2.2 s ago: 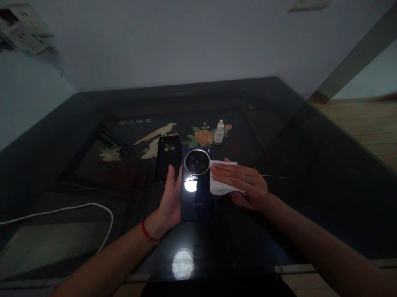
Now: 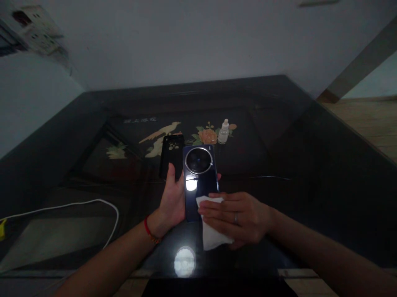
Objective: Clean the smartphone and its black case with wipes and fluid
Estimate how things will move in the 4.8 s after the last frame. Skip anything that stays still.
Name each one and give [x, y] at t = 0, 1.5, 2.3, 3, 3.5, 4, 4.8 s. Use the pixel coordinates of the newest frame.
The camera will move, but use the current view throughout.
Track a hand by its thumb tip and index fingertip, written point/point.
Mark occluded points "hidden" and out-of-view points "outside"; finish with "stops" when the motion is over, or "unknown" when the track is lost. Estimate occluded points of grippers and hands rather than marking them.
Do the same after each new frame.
blue smartphone: [200, 182] [202, 191] [200, 189] [202, 194] stops
white wipe: [214, 223] [228, 181] [219, 181] [224, 178] [242, 186] [225, 200] [218, 205]
left hand: [175, 164]/[207, 162] [182, 168]/[205, 162] [179, 167]/[201, 160] [184, 170]/[206, 164] [181, 171]/[206, 165] [184, 173]/[207, 166] [190, 175]/[209, 167]
right hand: [224, 245]/[205, 218] [233, 205]/[217, 177] [223, 209]/[208, 180] [227, 210]/[210, 179] [246, 210]/[225, 180] [228, 215]/[213, 193] [229, 224]/[211, 195]

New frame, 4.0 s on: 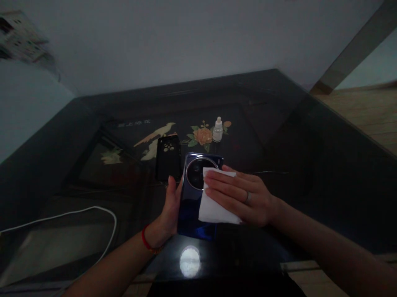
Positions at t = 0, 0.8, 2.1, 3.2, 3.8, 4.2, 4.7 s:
white wipe: [220, 196] [212, 202] [233, 192] [225, 186] [220, 185] [218, 190] [218, 198]
right hand: [223, 211]/[207, 191] [224, 220]/[205, 192] [241, 218]/[216, 188] [239, 215]/[212, 183] [222, 211]/[209, 186] [223, 217]/[207, 190] [223, 226]/[207, 196]

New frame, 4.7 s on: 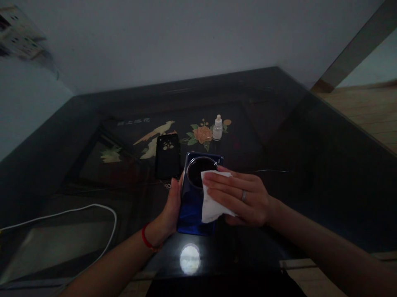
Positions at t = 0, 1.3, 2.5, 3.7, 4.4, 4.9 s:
blue smartphone: [198, 194] [203, 199] [203, 195] [205, 200] [186, 179] [209, 156]
white wipe: [216, 196] [213, 176] [239, 144] [236, 152] stops
left hand: [181, 170]/[201, 163] [186, 178]/[209, 170] [183, 174]/[209, 174] [184, 181]/[217, 182] [175, 161]/[193, 161] [191, 147]/[188, 131]
right hand: [221, 224]/[206, 194] [216, 198]/[207, 179] [247, 139]/[239, 138] [234, 154]/[227, 151] [250, 145]/[235, 135] [209, 168]/[206, 173]

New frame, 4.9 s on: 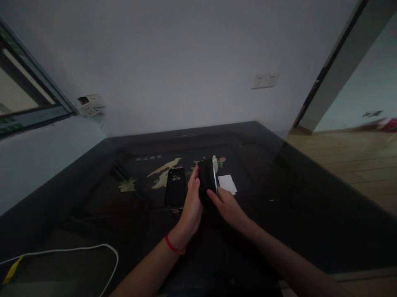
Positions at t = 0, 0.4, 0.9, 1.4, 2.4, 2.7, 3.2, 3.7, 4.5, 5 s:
blue smartphone: [208, 183] [210, 191] [212, 191] [210, 190] [207, 192] [206, 192] [200, 188] [200, 187] [205, 192] [211, 199]
black phone case: [176, 186] [177, 186] [192, 187] [195, 190] [205, 195] [204, 194] [200, 190] [200, 189] [204, 193] [210, 200]
left hand: [196, 176]/[195, 167] [174, 183]/[169, 175] [186, 180]/[188, 177] [198, 187]/[196, 178] [207, 195]/[196, 179] [208, 194]/[198, 179] [202, 189]/[195, 174] [201, 188]/[193, 173] [204, 193]/[195, 175] [208, 202]/[203, 179]
right hand: [207, 191]/[206, 196] [213, 192]/[209, 193] [215, 189]/[216, 195] [213, 191]/[214, 191] [214, 198]/[217, 197] [212, 199]/[219, 200] [212, 206]/[209, 206] [212, 207]/[211, 205] [214, 194]/[213, 191] [224, 179]/[217, 179]

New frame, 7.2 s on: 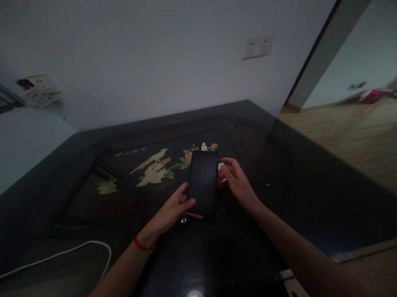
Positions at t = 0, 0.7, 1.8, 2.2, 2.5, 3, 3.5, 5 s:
blue smartphone: [203, 182] [191, 173] [190, 176] stops
white wipe: [221, 171] [221, 171] [221, 171] [219, 176] [211, 175] stops
black phone case: [203, 184] [191, 174] [190, 177] stops
left hand: [198, 200]/[198, 186] [187, 183]/[183, 188] [188, 187]/[181, 190] [188, 188]/[180, 191] [188, 187]/[180, 190] [188, 185]/[181, 190] [185, 184]/[180, 189] [179, 184]/[181, 172]
right hand: [221, 165]/[221, 161] [193, 176]/[194, 167] [194, 180]/[197, 173] [229, 179]/[221, 170] [217, 182]/[211, 174] [209, 160]/[209, 153] [206, 159]/[208, 152] [218, 172]/[214, 170]

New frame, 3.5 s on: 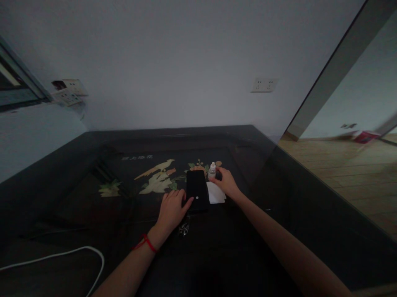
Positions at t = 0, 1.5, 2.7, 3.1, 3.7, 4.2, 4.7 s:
left hand: [191, 198]/[186, 202] [185, 197]/[188, 185] stops
right hand: [212, 175]/[214, 169] [223, 190]/[219, 187] [210, 193]/[206, 186] stops

